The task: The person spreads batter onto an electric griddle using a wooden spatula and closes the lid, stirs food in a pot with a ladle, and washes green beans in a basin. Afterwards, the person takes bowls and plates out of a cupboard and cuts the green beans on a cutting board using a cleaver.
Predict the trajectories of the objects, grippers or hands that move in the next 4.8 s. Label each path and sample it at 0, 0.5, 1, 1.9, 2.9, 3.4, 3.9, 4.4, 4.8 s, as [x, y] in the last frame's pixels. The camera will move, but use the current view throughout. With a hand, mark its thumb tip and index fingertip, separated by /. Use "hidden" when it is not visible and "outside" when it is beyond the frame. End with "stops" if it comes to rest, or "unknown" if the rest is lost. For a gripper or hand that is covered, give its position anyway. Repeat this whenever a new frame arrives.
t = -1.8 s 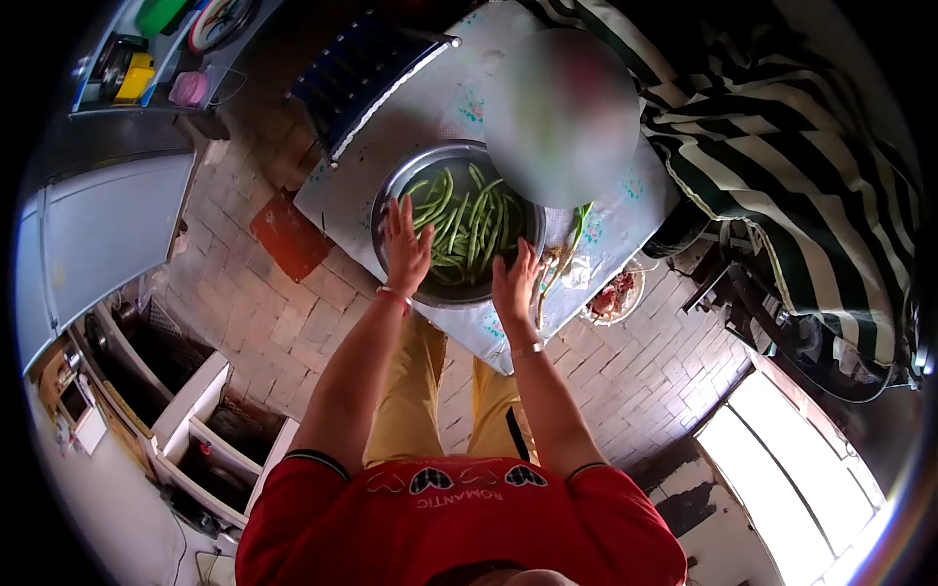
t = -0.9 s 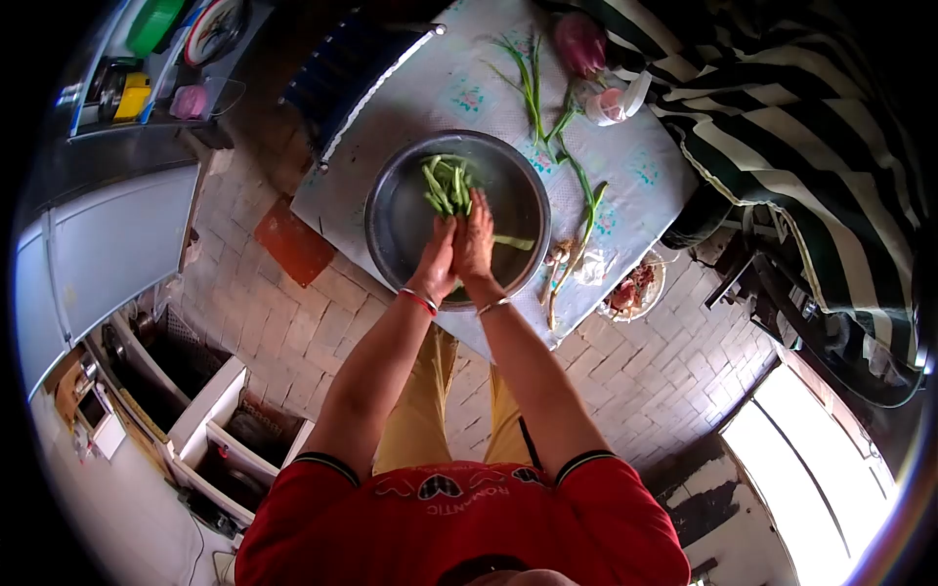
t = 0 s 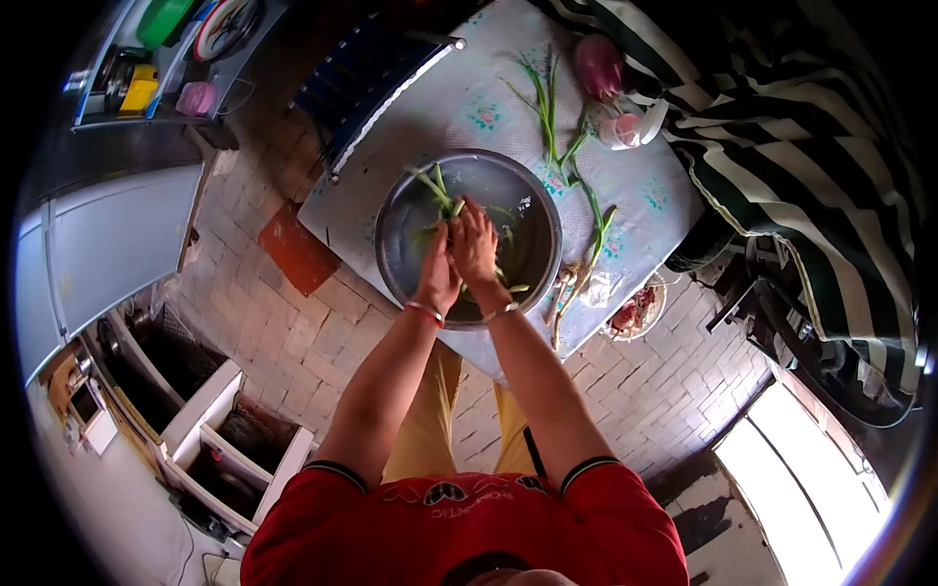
bunch of green beans: [448, 214] [465, 231] [461, 213] [452, 223] [465, 237] [413, 231] [396, 276] [394, 296] [401, 297]
left hand: [438, 222]/[464, 216] [461, 247]/[459, 233] [465, 247]/[444, 230] [433, 250]/[408, 242] [465, 231]/[472, 217] [416, 211]/[408, 203] [389, 257]/[388, 257] [389, 277]/[389, 279] [396, 278]/[396, 279]
right hand: [455, 221]/[460, 202] [483, 224]/[492, 209] [461, 253]/[492, 211] [486, 237]/[495, 199] [473, 226]/[467, 202] [500, 258]/[543, 227] [489, 240]/[491, 226] [451, 238]/[454, 192] [478, 239]/[479, 225]

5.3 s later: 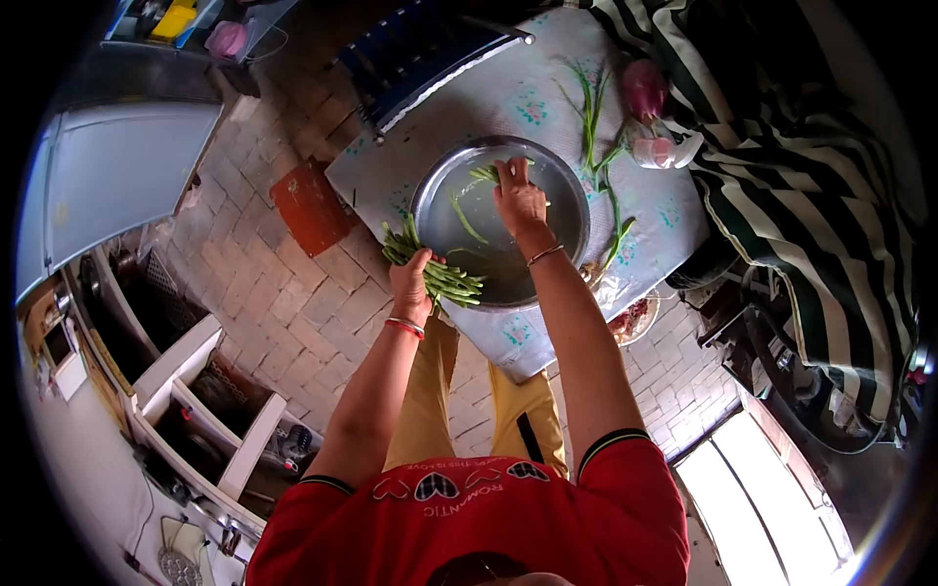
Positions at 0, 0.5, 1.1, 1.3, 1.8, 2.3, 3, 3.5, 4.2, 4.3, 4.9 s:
bunch of green beans: [429, 268] [430, 267] [434, 268] [435, 269] [431, 270] [442, 269] [471, 234] [473, 245] [460, 249] [467, 250] [449, 256]
left hand: [430, 249]/[428, 249] [430, 247]/[430, 249] [432, 246]/[430, 247] [431, 248]/[431, 250] [430, 249]/[429, 250] [447, 243]/[445, 244] [473, 219]/[470, 212] [466, 228]/[459, 218] [459, 230]/[455, 223] [469, 234]/[467, 224] [449, 239]/[450, 239]
right hand: [501, 182]/[506, 166] [479, 209]/[487, 199] [489, 223]/[497, 208] [495, 264]/[493, 254] [521, 259]/[522, 247] [509, 229]/[519, 221] [469, 193]/[477, 197] [501, 197]/[499, 209] [480, 218]/[490, 217] [471, 235]/[479, 233] [483, 209]/[491, 203]

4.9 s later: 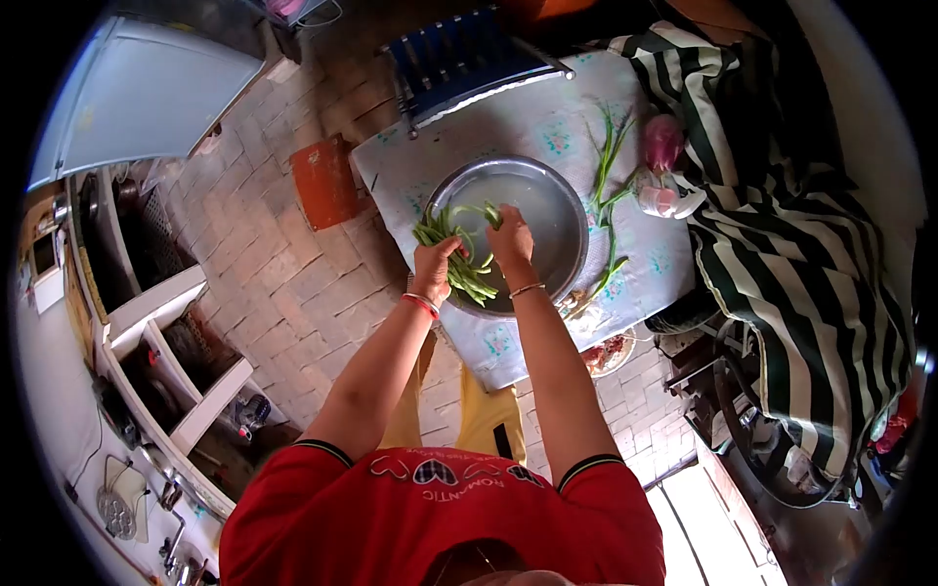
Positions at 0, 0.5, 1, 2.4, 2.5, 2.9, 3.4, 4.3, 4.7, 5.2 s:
bunch of green beans: [454, 255] [446, 258] [439, 268] [543, 340] [536, 336] [517, 307] [482, 295] [544, 316] [549, 271] [533, 287]
left hand: [460, 239]/[460, 240] [438, 247]/[436, 241] [431, 251]/[433, 248] [571, 356]/[561, 287] [567, 345]/[550, 276] [545, 314]/[536, 250] [505, 289]/[519, 268] [569, 308]/[579, 272] [566, 269]/[566, 251] [566, 273]/[567, 261]
right hand: [494, 219]/[502, 215] [455, 261]/[462, 236] [443, 235]/[451, 238] [591, 316]/[543, 281] [571, 322]/[537, 279] [590, 271]/[571, 239] [518, 331]/[532, 270] [554, 358]/[620, 299] [562, 308]/[600, 257] [547, 277]/[553, 249]

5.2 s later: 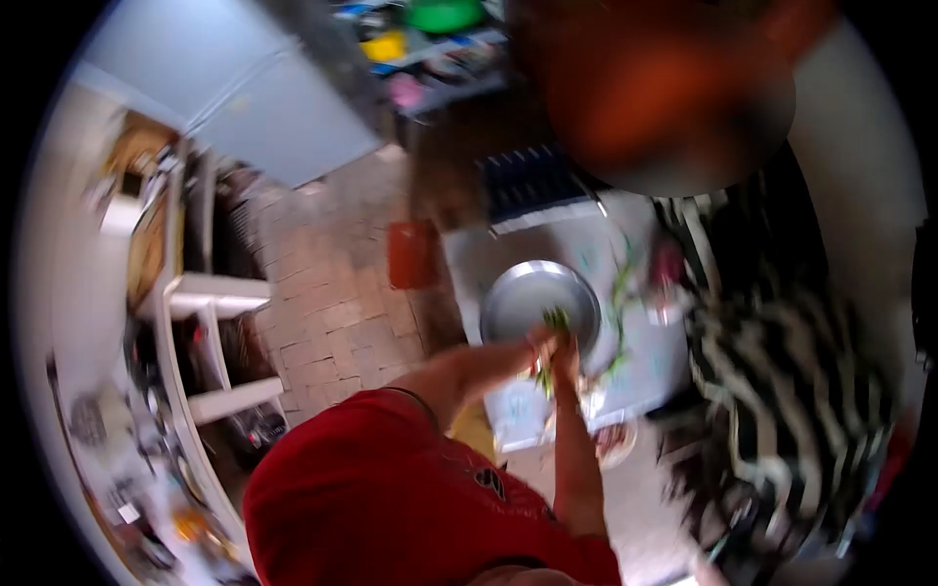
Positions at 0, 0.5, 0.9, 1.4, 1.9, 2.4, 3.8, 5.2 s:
bunch of green beans: [553, 346] [546, 328] [365, 266] [146, 291] [123, 290] [122, 280] [142, 252] [141, 241]
wooden spatula: hidden hidden [149, 245] [149, 245] [149, 245] [142, 250] [128, 230] hidden
left hand: [576, 337]/[578, 332] [565, 328]/[567, 323] [392, 260]/[400, 252] [155, 279]/[158, 271] [126, 286]/[127, 281] [123, 277]/[127, 277] [155, 253]/[145, 257] [188, 225]/[188, 225]
right hand: [563, 339]/[570, 324] [557, 331]/[569, 317] [385, 279]/[397, 240] [143, 291]/[140, 269] [118, 288]/[119, 279] [146, 239]/[144, 238] [139, 216]/[138, 215] [247, 214]/[255, 212]

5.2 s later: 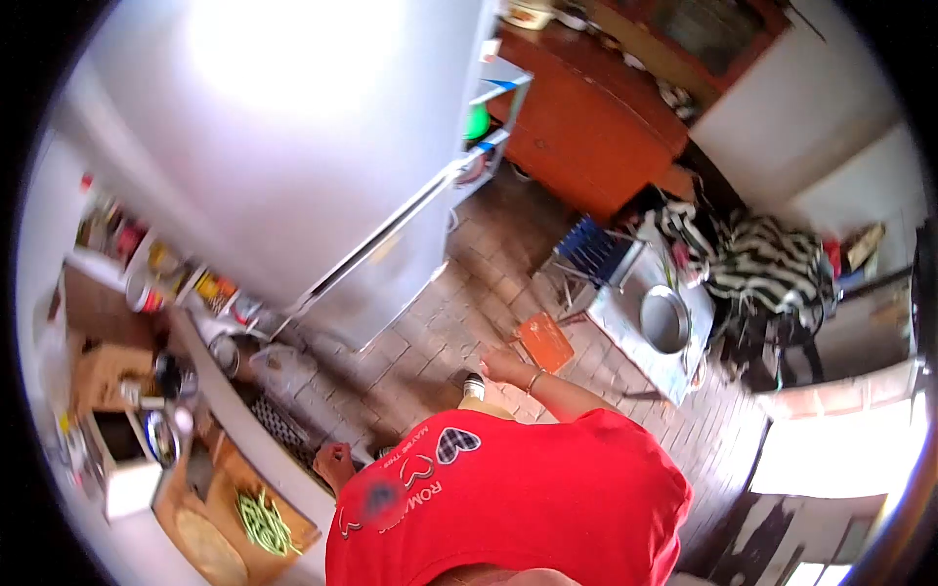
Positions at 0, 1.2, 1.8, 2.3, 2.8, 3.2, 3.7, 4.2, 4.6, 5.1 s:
glass cupboard door with yellow tape: [706, 32] [706, 32] [706, 32] [706, 32] [697, 18] [736, 55] [757, 68] stops
left hand: [346, 447]/[340, 449] [567, 166]/[566, 164] [618, 60]/[620, 56] [612, 25]/[614, 20] [608, 11]/[608, 11] [599, 3]/[610, 6] [600, 31]/[602, 35] [601, 42]/[601, 44] stops
right hand: [482, 369]/[483, 364] [618, 216]/[616, 217] [664, 83]/[666, 88] [671, 36]/[668, 42] [671, 46]/[666, 47] [695, 68]/[687, 64] [689, 98]/[681, 94] [708, 32]/[704, 37] [704, 31]/[699, 33] [704, 28]/[699, 27]

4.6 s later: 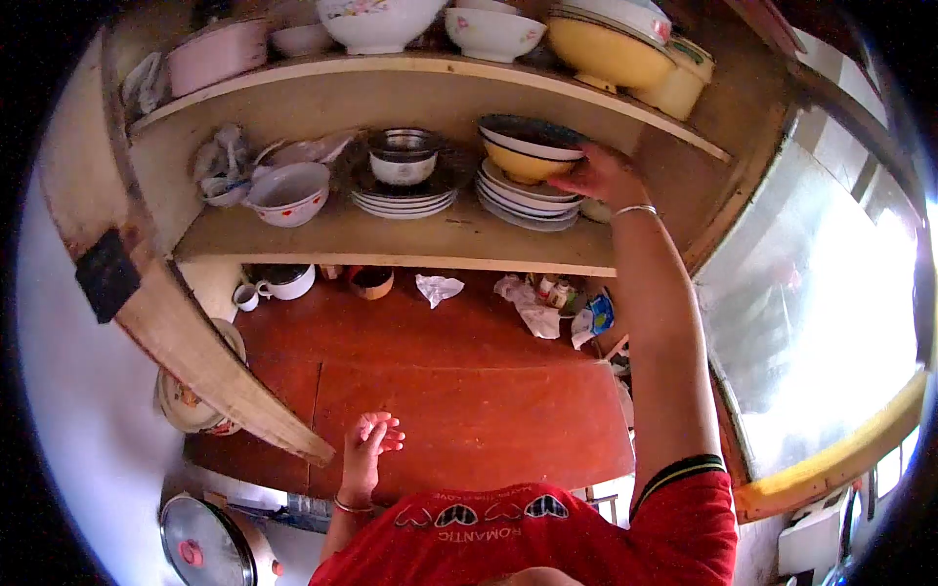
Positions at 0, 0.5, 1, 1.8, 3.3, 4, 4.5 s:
stacked blue and yellow bowls with food: [532, 148] [535, 134] [484, 288] [435, 332] stops
white plate with red flowers: [529, 186] [529, 186] [529, 186] [529, 186] [585, 204] [531, 404] [531, 399]
left hand: [382, 423]/[386, 419] [389, 423]/[394, 419] [402, 444]/[408, 437] [383, 424]/[388, 418] [456, 370]/[462, 361] [421, 426]/[427, 419] [404, 419]/[409, 414]
right hand: [576, 144]/[560, 149] [582, 140]/[563, 142] [553, 293]/[533, 295] [473, 343]/[468, 345] [634, 224]/[628, 213] [564, 418]/[574, 410] [600, 256]/[599, 271]

